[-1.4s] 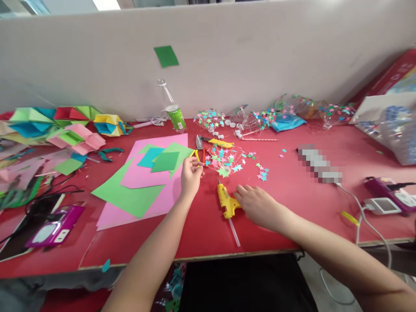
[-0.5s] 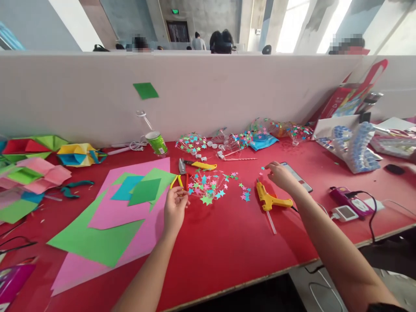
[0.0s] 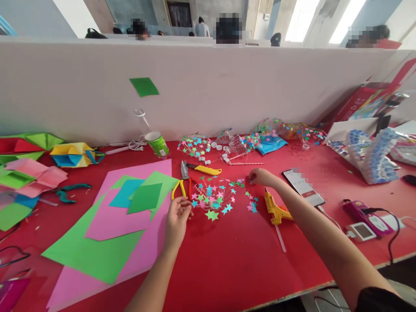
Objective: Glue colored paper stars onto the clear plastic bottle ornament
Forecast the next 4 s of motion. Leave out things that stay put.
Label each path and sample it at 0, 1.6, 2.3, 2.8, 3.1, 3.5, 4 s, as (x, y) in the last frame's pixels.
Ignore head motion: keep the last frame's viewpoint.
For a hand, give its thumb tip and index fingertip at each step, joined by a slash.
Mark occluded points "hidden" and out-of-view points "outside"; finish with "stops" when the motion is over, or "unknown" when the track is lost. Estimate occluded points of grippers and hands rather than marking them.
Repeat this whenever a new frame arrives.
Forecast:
wire string light with small white battery case: hidden hidden (239, 136) (217, 176) (214, 214) (202, 238) (199, 217)
left hand: (190, 205)/(186, 200) (180, 195)/(180, 192) (172, 190)/(170, 188) (224, 178)/(221, 170) (216, 210)/(216, 206) (207, 250)/(206, 234) (198, 198)/(202, 177)

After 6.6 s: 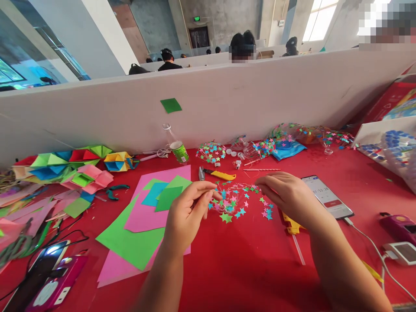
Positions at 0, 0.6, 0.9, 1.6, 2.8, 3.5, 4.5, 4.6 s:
wire string light with small white battery case: (214, 195) (223, 205) (226, 205) (241, 194) (236, 197) (237, 196) (240, 205) (240, 205)
left hand: (211, 193)/(215, 188) (213, 199)/(220, 197) (212, 196)/(219, 190) (233, 203)/(244, 196) (234, 200)/(236, 209) (237, 202)/(243, 205) (245, 208)/(257, 206) (244, 208)/(255, 208)
right hand: (260, 187)/(256, 188) (247, 218)/(245, 221) (242, 203)/(239, 213) (243, 201)/(234, 195) (241, 199)/(241, 203) (244, 195)/(238, 195) (241, 204)/(230, 202) (240, 205)/(231, 204)

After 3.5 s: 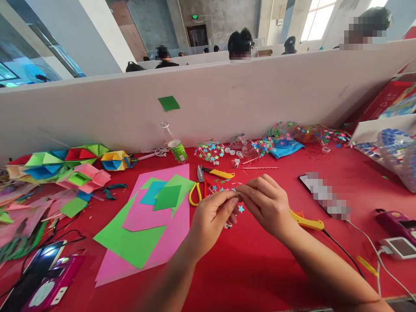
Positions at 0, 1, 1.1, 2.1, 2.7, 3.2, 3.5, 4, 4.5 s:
wire string light with small white battery case: (235, 193) (238, 202) (238, 202) (238, 193) (232, 193) (239, 194) (242, 191) (236, 192) (233, 188)
left hand: (235, 199)/(241, 203) (243, 204)/(255, 203) (242, 205)/(253, 205) (239, 196)/(242, 203) (234, 197)/(232, 212) (239, 196)/(239, 199) (240, 198)/(243, 201) (235, 192)/(245, 193) (233, 190)/(233, 186)
right hand: (242, 192)/(236, 192) (239, 201)/(228, 199) (238, 201)/(228, 201) (245, 193)/(240, 196) (242, 207)/(231, 198) (243, 199)/(246, 207) (249, 192)/(247, 196) (240, 194)/(240, 202) (237, 193)/(236, 194)

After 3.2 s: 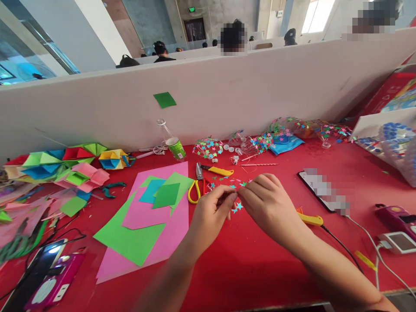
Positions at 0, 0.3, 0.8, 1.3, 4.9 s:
left hand: (236, 193)/(236, 197) (237, 196)/(240, 198) (233, 189)/(243, 190) (230, 187)/(231, 183) unknown
right hand: (241, 196)/(243, 204) (247, 189)/(244, 193) (237, 191)/(237, 199) (235, 190)/(233, 191) (232, 183)/(228, 181)

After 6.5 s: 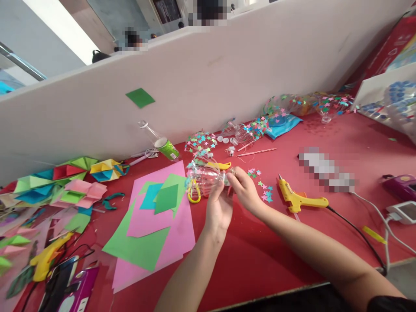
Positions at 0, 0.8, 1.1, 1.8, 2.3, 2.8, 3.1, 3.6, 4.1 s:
clear plastic bottle ornament with paper stars: (205, 179) (196, 167) (197, 168) (207, 171) (203, 173) (205, 172) (206, 173) (182, 167) (172, 165)
white bottle cap: (227, 179) (231, 182) (230, 187) stops
left hand: (223, 179)/(225, 177) (212, 174)/(210, 169) (210, 173)/(215, 171) (226, 179)/(226, 174) (221, 177)/(220, 173) (222, 177)/(222, 175) (226, 178)/(225, 177) (199, 175)/(195, 176) (188, 171)/(187, 174)
right hand: (226, 175)/(232, 184) (228, 183)/(240, 188) (230, 177)/(233, 185) (229, 187)/(230, 182) (228, 184)/(225, 174) (223, 180)/(227, 177) (225, 180)/(230, 180) (230, 180)/(230, 181) (205, 164)/(207, 158)

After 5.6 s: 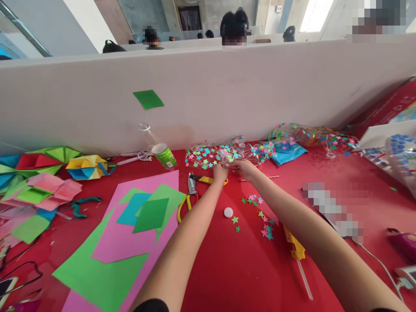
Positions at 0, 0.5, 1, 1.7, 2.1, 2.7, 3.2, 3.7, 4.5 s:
dark green paper square: (151, 215) (151, 215) (151, 215) (159, 211) (157, 213) (165, 212) (166, 212) (166, 213) (231, 278)
small light green paper sheet: (170, 198) (170, 198) (170, 198) (167, 209) (167, 211) (165, 208) (166, 209) (165, 209) (234, 262)
left hand: (228, 159)/(226, 157) (224, 162)/(223, 161) (222, 171)/(222, 169) (168, 226)/(157, 213) (159, 228)/(158, 225) (169, 226)/(163, 220) (164, 230)/(161, 224) (152, 232)/(159, 225) (205, 288)/(231, 278)

